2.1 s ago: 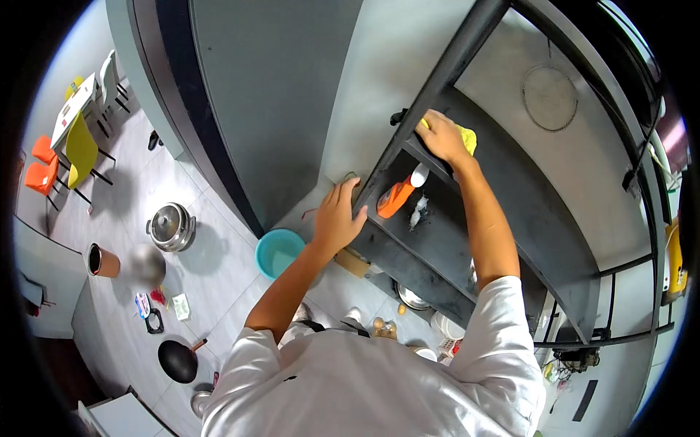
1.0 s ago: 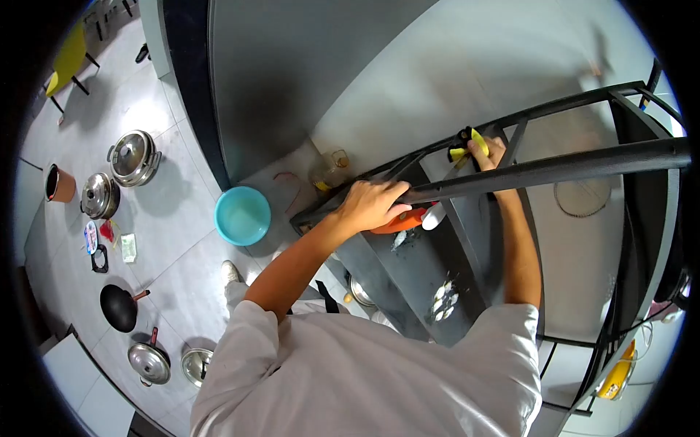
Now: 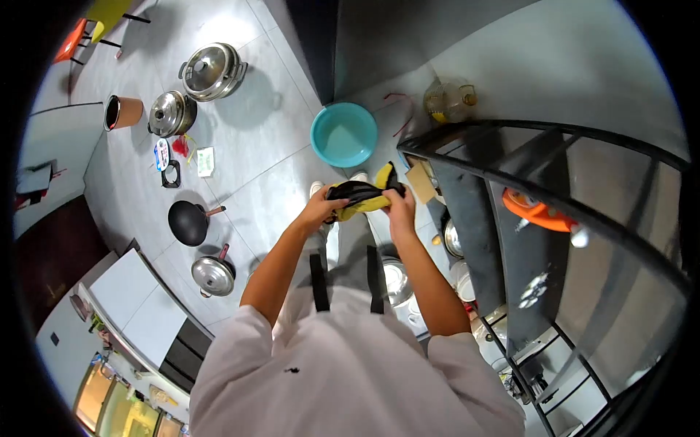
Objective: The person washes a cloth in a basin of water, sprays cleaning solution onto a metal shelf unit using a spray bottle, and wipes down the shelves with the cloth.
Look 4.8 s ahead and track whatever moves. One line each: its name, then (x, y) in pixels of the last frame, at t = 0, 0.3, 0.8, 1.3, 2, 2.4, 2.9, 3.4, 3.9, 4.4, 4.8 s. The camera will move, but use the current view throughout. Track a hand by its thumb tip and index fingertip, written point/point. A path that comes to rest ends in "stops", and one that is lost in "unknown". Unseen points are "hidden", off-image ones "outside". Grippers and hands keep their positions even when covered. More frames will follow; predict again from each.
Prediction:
yellow and gray cloth: (362, 197) (344, 175) (346, 138) (352, 138) (351, 139) (347, 138) (346, 142) (349, 139) (342, 145) stops
left hand: (349, 201)/(348, 190) (327, 175)/(316, 171) (335, 141)/(332, 130) (331, 149)/(346, 132) (337, 146)/(348, 133) (336, 148)/(345, 135) (341, 141)/(342, 136) (345, 143)/(347, 132) (333, 142)/(345, 129) stops
right hand: (386, 191)/(389, 182) (361, 175)/(362, 173) (348, 140)/(349, 138) (337, 144)/(351, 133) (341, 144)/(350, 136) (341, 142)/(350, 136) (348, 143)/(349, 143) (351, 142)/(358, 140) (335, 144)/(344, 131) (323, 150)/(337, 137) (337, 148)/(345, 137)

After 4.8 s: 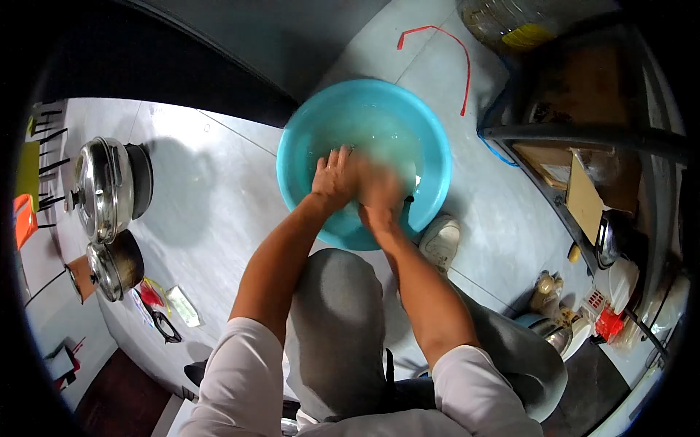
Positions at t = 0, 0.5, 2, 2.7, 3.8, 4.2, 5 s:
yellow and gray cloth: (377, 184) (373, 168) (377, 168) (384, 161) (393, 183) (383, 222) (391, 166)
left hand: (347, 184)/(356, 157) (365, 191)/(354, 151) (370, 185)/(370, 154) (375, 173)/(373, 147) (362, 196)/(362, 147) (389, 213)/(379, 153) (335, 146)/(319, 164)
right hand: (365, 194)/(368, 163) (368, 175)/(378, 167) (381, 180)/(388, 160) (354, 197)/(380, 152) (394, 182)/(392, 151) (417, 225)/(357, 150) (437, 140)/(429, 98)

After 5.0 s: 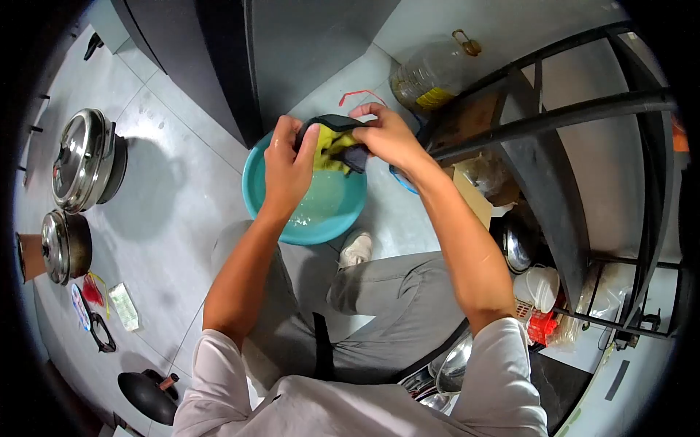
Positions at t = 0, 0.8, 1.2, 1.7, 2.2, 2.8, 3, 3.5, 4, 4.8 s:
yellow and gray cloth: (334, 144) (298, 126) (303, 144) (323, 142) (329, 146) (325, 141) (329, 138) (338, 148) (365, 158) (343, 132)
left hand: (314, 128)/(303, 138) (279, 116)/(259, 93) (270, 143)/(257, 128) (338, 171)/(324, 129) (312, 147)/(317, 128) (331, 169)/(313, 127) (349, 174)/(314, 117) (340, 165)/(333, 131) (342, 155)/(361, 136) (319, 149)/(319, 136)
right hand: (355, 134)/(353, 120) (306, 177)/(301, 155) (326, 135)/(327, 136) (328, 128)/(328, 128) (350, 169)/(363, 134) (319, 151)/(332, 128) (329, 152)/(334, 129) (332, 131)/(325, 137) (363, 138)/(337, 147) (322, 160)/(322, 148)

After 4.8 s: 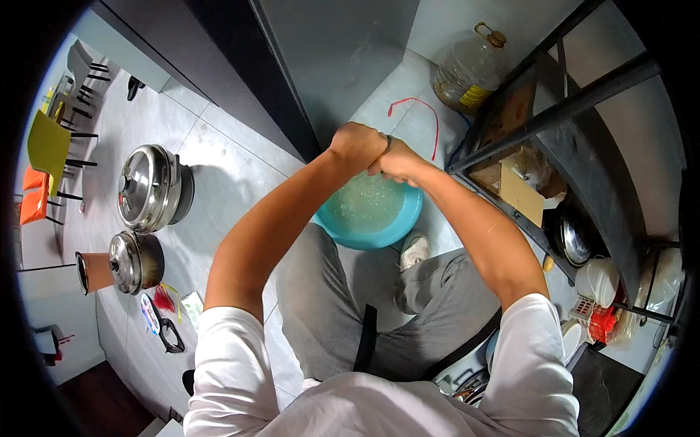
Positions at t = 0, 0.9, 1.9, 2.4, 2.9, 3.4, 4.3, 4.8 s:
yellow and gray cloth: (386, 145) (358, 166) (401, 186) (394, 180) (378, 138) (374, 149) (374, 142) (442, 121)
left hand: (368, 163)/(366, 151) (362, 160)/(381, 163) (387, 169)/(409, 159) (386, 151)/(390, 145) (368, 147)/(369, 139) (357, 161)/(359, 154) (380, 167)/(376, 160) (419, 104)/(451, 103)
right hand: (371, 173)/(370, 162) (370, 163)/(352, 138) (411, 175)/(380, 165) (403, 173)/(369, 164) (364, 173)/(365, 157) (370, 157)/(375, 151) (399, 148)/(396, 124) (430, 158)/(467, 118)

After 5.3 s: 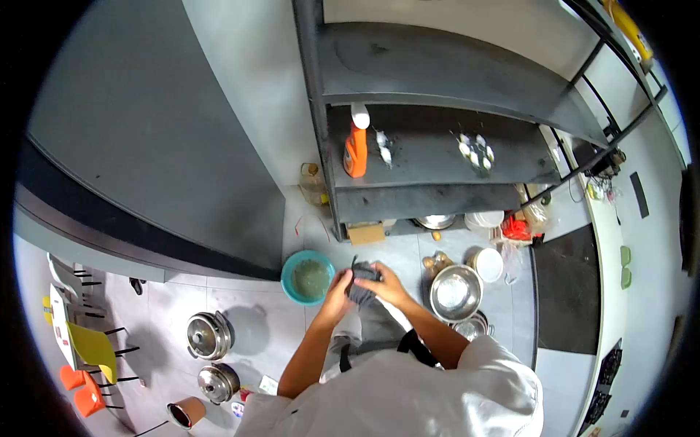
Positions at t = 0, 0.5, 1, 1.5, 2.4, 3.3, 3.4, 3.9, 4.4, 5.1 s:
yellow and gray cloth: (362, 282) (413, 249) (466, 215) (455, 210) (412, 219) (519, 230) (535, 219) (544, 178) (545, 164) (541, 176)
left hand: (347, 271)/(354, 270) (372, 230)/(372, 235) (459, 202)/(455, 207) (425, 169)/(426, 182) (410, 196)/(411, 197) (477, 213)/(472, 212) (482, 208)/(476, 208) (496, 201)/(492, 200) (488, 201)/(484, 201) (487, 200)/(484, 202)
right hand: (357, 282)/(365, 272) (427, 243)/(420, 242) (464, 242)/(463, 215) (467, 234)/(469, 220) (429, 230)/(441, 199) (522, 224)/(525, 232) (536, 212)/(543, 222) (544, 174)/(535, 166) (543, 155)/(544, 149) (545, 172)/(545, 168)

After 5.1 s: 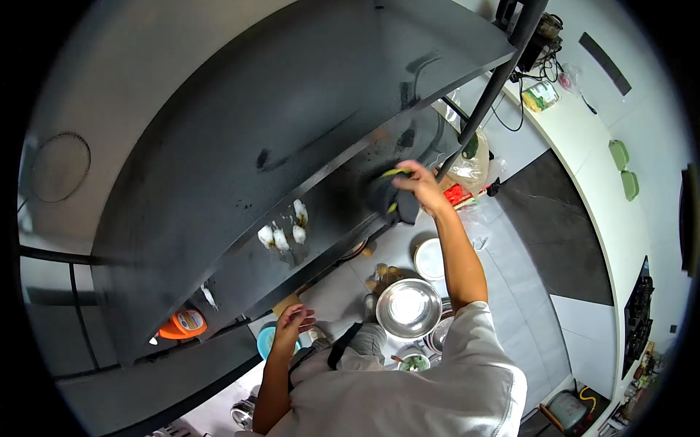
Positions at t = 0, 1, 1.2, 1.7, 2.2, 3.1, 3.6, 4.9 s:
yellow and gray cloth: (392, 196) (281, 320) (266, 324) (244, 361) (243, 382) (238, 410) (300, 389) (345, 367)
orange spray bottle: (182, 326) (182, 326) (182, 326) (182, 326) (182, 326) (183, 327) (297, 348) (371, 282)
left hand: (301, 310)/(305, 307) (265, 333)/(257, 326) (238, 340)/(239, 341) (212, 365)/(215, 367) (219, 392)/(214, 390) (239, 413)/(240, 405) (302, 394)/(300, 385) (349, 370)/(344, 371)
right hand: (395, 185)/(396, 173) (309, 296)/(309, 289) (297, 293)/(306, 272) (263, 347)/(266, 331) (268, 370)/(265, 362) (157, 331)/(157, 318) (278, 342)/(280, 332) (362, 260)/(367, 259)

